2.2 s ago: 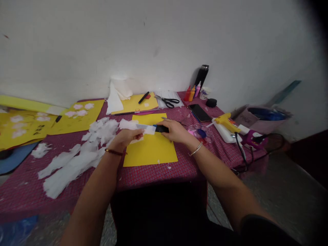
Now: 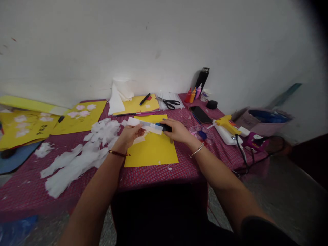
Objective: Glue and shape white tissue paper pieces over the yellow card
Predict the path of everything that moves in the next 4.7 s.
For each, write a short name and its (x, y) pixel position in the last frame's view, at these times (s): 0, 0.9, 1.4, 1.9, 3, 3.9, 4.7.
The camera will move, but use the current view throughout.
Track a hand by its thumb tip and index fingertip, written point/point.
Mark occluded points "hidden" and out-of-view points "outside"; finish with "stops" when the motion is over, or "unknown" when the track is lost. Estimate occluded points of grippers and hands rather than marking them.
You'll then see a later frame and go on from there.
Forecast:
left hand: (143, 124)/(143, 127) (148, 133)/(145, 134) (147, 133)/(142, 136) (152, 134)/(149, 137) (148, 126)/(146, 127) (147, 126)/(143, 129) (147, 126)/(146, 129)

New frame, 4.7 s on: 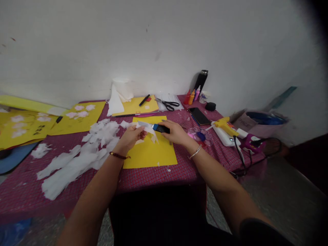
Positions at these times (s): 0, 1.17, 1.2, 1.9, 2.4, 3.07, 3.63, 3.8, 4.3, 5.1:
black and blue utility knife: (156, 127) (156, 129) (156, 129) (161, 124) (163, 127) (161, 125) (160, 128) (157, 128) (168, 133) (168, 133)
white tissue paper strip: (147, 128) (148, 132) (148, 132) (146, 134) (111, 124) (109, 136) hidden hidden hidden hidden
white tissue paper strip: hidden hidden hidden hidden (138, 134) (138, 134) (138, 134) (148, 136) (152, 128) (153, 127)
left hand: (146, 127)/(145, 131) (148, 132)/(146, 138) (148, 133)/(146, 138) (143, 133)/(140, 137) (102, 113)/(95, 113) (106, 138)/(107, 137) (134, 140)/(135, 141) (145, 139)/(145, 141) (147, 134)/(148, 131) (137, 128)/(136, 128)
right hand: (163, 133)/(157, 126) (163, 135)/(156, 127) (163, 135)/(156, 128) (169, 130)/(162, 123) (168, 132)/(163, 125) (164, 132)/(161, 125) (154, 135)/(151, 126) (150, 139)/(147, 133) (160, 124)/(161, 122) (168, 123)/(169, 124)

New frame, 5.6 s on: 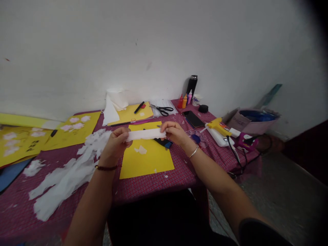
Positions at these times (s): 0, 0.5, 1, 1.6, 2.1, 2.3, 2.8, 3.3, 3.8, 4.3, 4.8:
black and blue utility knife: (160, 140) (160, 140) (160, 140) (160, 140) (160, 140) (160, 140) (160, 140) (160, 140) (160, 140) (160, 140) (149, 128)
white tissue paper strip: (146, 134) (145, 130) (147, 136) (153, 138) (153, 141) (152, 141) (150, 139) (150, 144) (149, 138) (135, 135) (121, 131)
left hand: (130, 134)/(126, 138) (136, 133)/(134, 134) (135, 132)/(136, 132) (148, 139)/(148, 141) (148, 140)/(146, 143) (148, 140)/(146, 143) (144, 139)/(144, 133) (147, 142)/(145, 144) (133, 130)/(133, 133) (143, 133)/(141, 134) (124, 132)/(123, 131)
right hand: (163, 129)/(162, 132) (159, 132)/(156, 124) (158, 131)/(160, 133) (157, 133)/(157, 132) (159, 135)/(161, 138) (160, 131)/(161, 132) (154, 136)/(158, 138) (154, 140)/(159, 141) (156, 136)/(159, 137) (156, 136)/(156, 133) (161, 135)/(155, 126)

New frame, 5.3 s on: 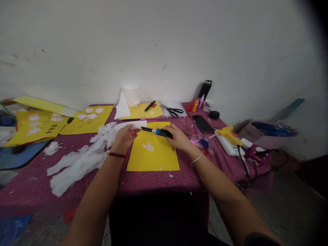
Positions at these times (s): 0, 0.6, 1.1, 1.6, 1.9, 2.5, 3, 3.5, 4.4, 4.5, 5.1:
white tissue paper strip: (131, 125) (133, 126) (136, 126) (134, 128) (133, 129) (132, 128) (133, 130) (137, 130) stops
left hand: (134, 126)/(133, 126) (135, 126)/(134, 126) (139, 128)/(137, 128) (147, 129)/(143, 130) (147, 132)/(144, 129) (146, 133)/(145, 127) (147, 136)/(147, 126) (150, 135)/(148, 126) (149, 129)/(149, 136) (150, 130)/(149, 137) (149, 135)/(144, 141)

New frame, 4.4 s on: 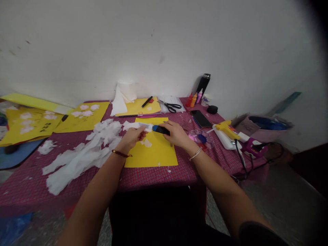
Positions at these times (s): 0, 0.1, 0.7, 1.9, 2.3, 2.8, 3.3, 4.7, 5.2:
white tissue paper strip: (137, 126) (137, 127) (135, 127) (141, 125) (138, 124) (144, 127) (147, 126) (150, 127) (150, 127)
left hand: (147, 125)/(147, 133) (148, 126)/(146, 133) (146, 131)/(141, 138) (148, 126)/(147, 129) (144, 129)/(140, 133) (152, 131)/(150, 136) (142, 123)/(144, 126) (148, 126)/(147, 127) (149, 126)/(148, 130)

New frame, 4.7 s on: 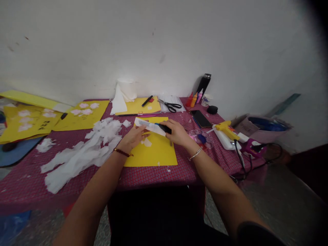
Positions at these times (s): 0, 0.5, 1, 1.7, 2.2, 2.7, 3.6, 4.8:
black and blue utility knife: (158, 126) (158, 127) (157, 127) (157, 126) (157, 126) (158, 126) (158, 127) (169, 119)
white tissue paper strip: (150, 126) (150, 127) (146, 127) (151, 128) (151, 129) (151, 131) (151, 137) hidden
left hand: (148, 126)/(147, 126) (149, 125)/(148, 129) (148, 127)/(146, 131) (147, 126)/(145, 125) (147, 125)/(145, 126) (145, 127)/(144, 123) (147, 132)/(142, 132) unknown
right hand: (166, 133)/(159, 124) (167, 132)/(159, 124) (167, 133)/(160, 125) (166, 132)/(159, 124) (165, 132)/(159, 125) (167, 132)/(160, 124) (167, 133)/(160, 125) (173, 126)/(170, 119)

